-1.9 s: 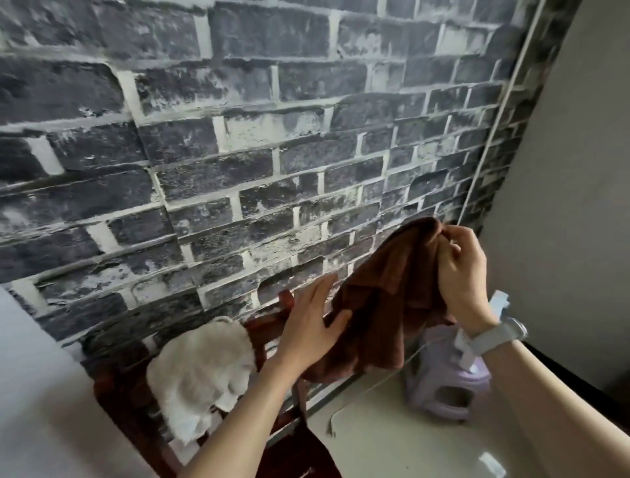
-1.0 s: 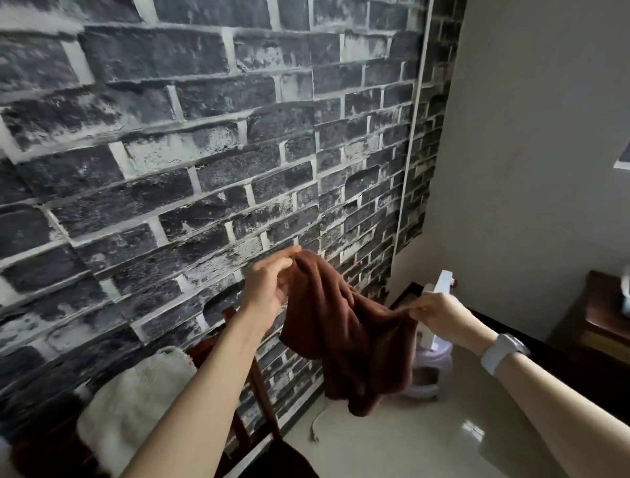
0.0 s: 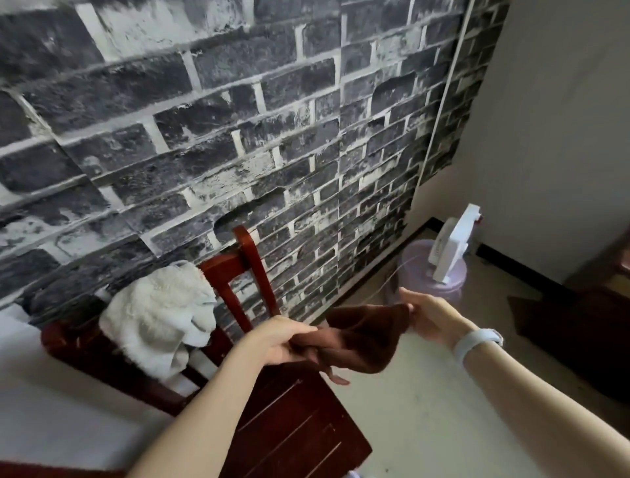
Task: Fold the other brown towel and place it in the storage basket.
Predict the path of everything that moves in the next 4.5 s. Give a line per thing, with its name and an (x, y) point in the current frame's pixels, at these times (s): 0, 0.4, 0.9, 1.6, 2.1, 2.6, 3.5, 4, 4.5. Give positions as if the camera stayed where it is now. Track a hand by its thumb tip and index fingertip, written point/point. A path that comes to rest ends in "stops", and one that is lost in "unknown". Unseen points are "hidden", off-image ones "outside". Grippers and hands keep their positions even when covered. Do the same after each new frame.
brown towel: (354, 337) (316, 389) (274, 377) (322, 416) (307, 357) (303, 365) (295, 410) outside (279, 432)
left hand: (319, 334)/(322, 336) (289, 337)/(299, 329) (219, 340)/(224, 337) (294, 412)/(290, 417) (237, 349)/(241, 355) (220, 340)/(225, 340) (221, 439)/(216, 418) outside (200, 437)/(192, 436)
right hand: (395, 294)/(399, 301) (349, 399)/(346, 404) (340, 381)/(328, 379) (373, 363)/(363, 369) (359, 316)/(351, 323) (370, 314)/(363, 319) (370, 369)/(364, 356) (350, 386)/(353, 387) (312, 354)/(310, 337)

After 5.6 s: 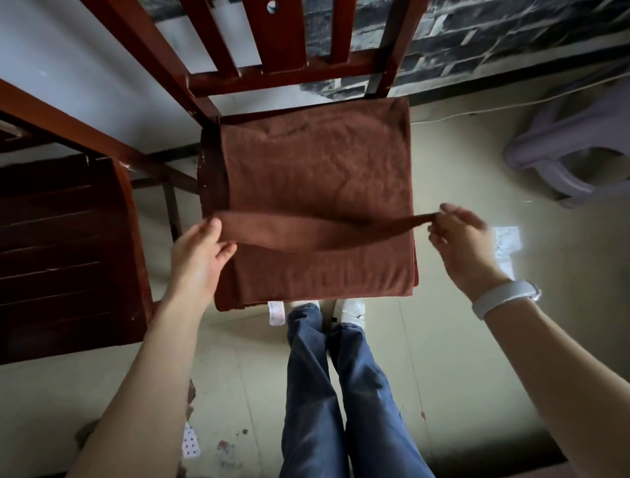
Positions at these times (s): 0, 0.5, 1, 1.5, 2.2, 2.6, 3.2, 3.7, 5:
brown towel: (317, 202) (318, 201) (321, 200) (321, 201) (320, 201) (316, 171) (354, 222) (344, 280) (305, 202)
left hand: (217, 221)/(222, 216) (237, 296)/(233, 298) (251, 292)/(247, 292) (244, 297)/(241, 295) (224, 279)/(220, 287) (153, 221)/(160, 198) (101, 264)/(93, 216) (100, 340)/(95, 344) (173, 115)/(173, 106)
right hand: (436, 217)/(439, 209) (414, 298)/(410, 295) (416, 292)/(410, 291) (419, 292)/(413, 292) (434, 284)/(439, 278) (489, 214)/(484, 188) outside outside (422, 68)/(415, 59)

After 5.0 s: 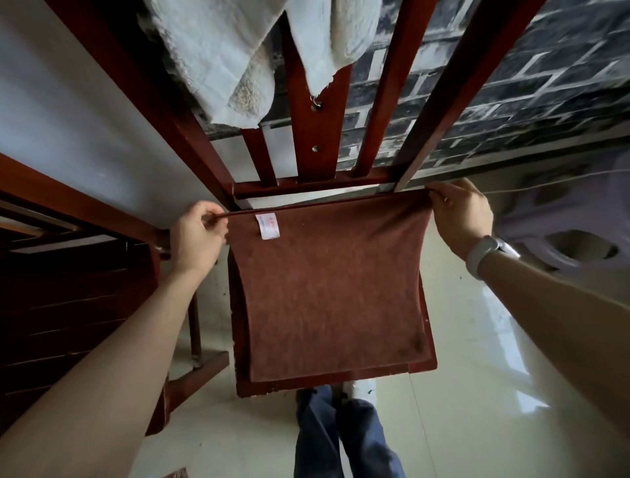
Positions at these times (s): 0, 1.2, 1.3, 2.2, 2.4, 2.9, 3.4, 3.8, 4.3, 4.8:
brown towel: (333, 291) (336, 314) (336, 315) (337, 322) (337, 323) (338, 328) (338, 328) (338, 328) (334, 329) (303, 333)
left hand: (222, 220)/(225, 213) (248, 381)/(251, 378) (248, 381)/(250, 379) (312, 377)/(314, 366) (311, 375)/(315, 368) (313, 340)/(314, 320) (305, 313)/(287, 285) (308, 335)/(290, 302) (313, 357)/(300, 324) (269, 355)/(275, 348)
right hand: (434, 190)/(427, 181) (434, 353)/(427, 349) (436, 356)/(428, 352) (371, 373)/(368, 364) (374, 370)/(371, 366) (360, 340)/(353, 327) (374, 306)/(372, 280) (429, 316)/(431, 311) (417, 325)/(420, 333) (304, 329)/(307, 314)

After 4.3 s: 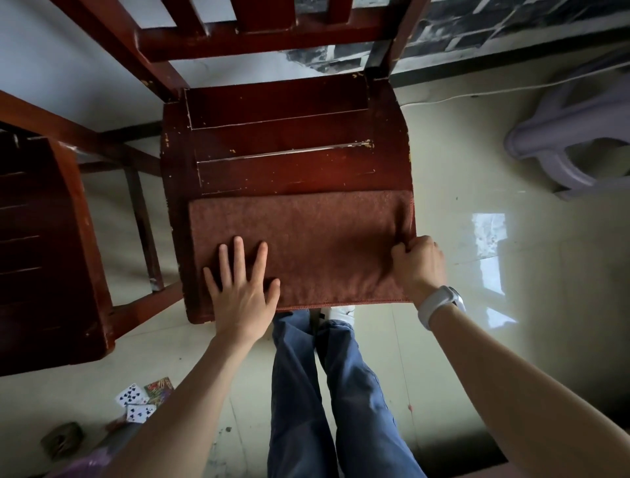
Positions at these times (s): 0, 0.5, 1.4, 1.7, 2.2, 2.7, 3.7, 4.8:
brown towel: (303, 250) (258, 254) (242, 259) (241, 259) (247, 252) (247, 252) (297, 223) outside
left hand: (276, 282)/(261, 245) (217, 280)/(227, 272) (194, 293)/(197, 286) (192, 297)/(197, 295) (231, 274)/(215, 245) (220, 248)/(218, 213) (251, 205)/(249, 203) outside
right hand: (401, 246)/(404, 256) (255, 249)/(261, 231) (201, 201)/(205, 191) (195, 201)/(196, 193) (257, 252)/(245, 220) (286, 257)/(303, 244) (341, 218)/(339, 228) outside

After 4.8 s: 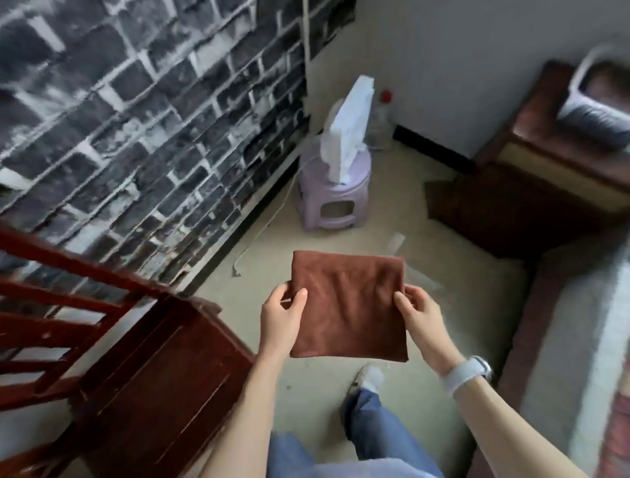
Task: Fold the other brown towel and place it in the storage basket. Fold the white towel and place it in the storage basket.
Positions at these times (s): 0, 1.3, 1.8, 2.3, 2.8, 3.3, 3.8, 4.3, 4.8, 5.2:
brown towel: (348, 306) outside outside (613, 95) (613, 95) (613, 95) hidden hidden hidden hidden
left hand: (304, 289)/(304, 285) (620, 48)/(607, 55) (629, 62)/outside (612, 88)/(608, 73) outside/(625, 15) (503, 19)/(478, 15) (192, 454)/(152, 437) outside outside outside
right hand: (394, 292)/(391, 285) outside outside (625, 98)/outside outside (555, 2)/(532, 16) (281, 309)/(304, 327) outside outside outside

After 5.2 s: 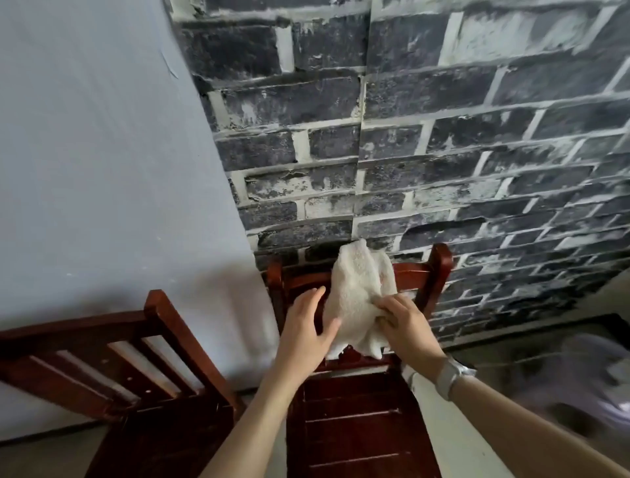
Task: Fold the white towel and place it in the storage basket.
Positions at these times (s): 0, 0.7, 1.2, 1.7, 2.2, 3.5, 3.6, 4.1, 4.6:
white towel: (359, 299) (464, 363) (458, 352) (430, 352) (474, 293) (438, 326) (436, 346) (444, 396) (428, 383)
left hand: (339, 315)/(324, 284) (447, 316)/(451, 300) (481, 280)/(472, 307) (441, 278)/(445, 277) (464, 320)/(463, 324) (405, 308)/(398, 313) (419, 321)/(406, 306) (401, 348)/(391, 356) (349, 347)/(358, 327)
right hand: (380, 318)/(369, 301) (511, 337)/(494, 330) (554, 278)/(551, 251) (486, 323)/(486, 324) (559, 243)/(553, 249) (549, 285)/(531, 274) (556, 287)/(540, 278) (558, 328)/(545, 331) (555, 357)/(539, 342)

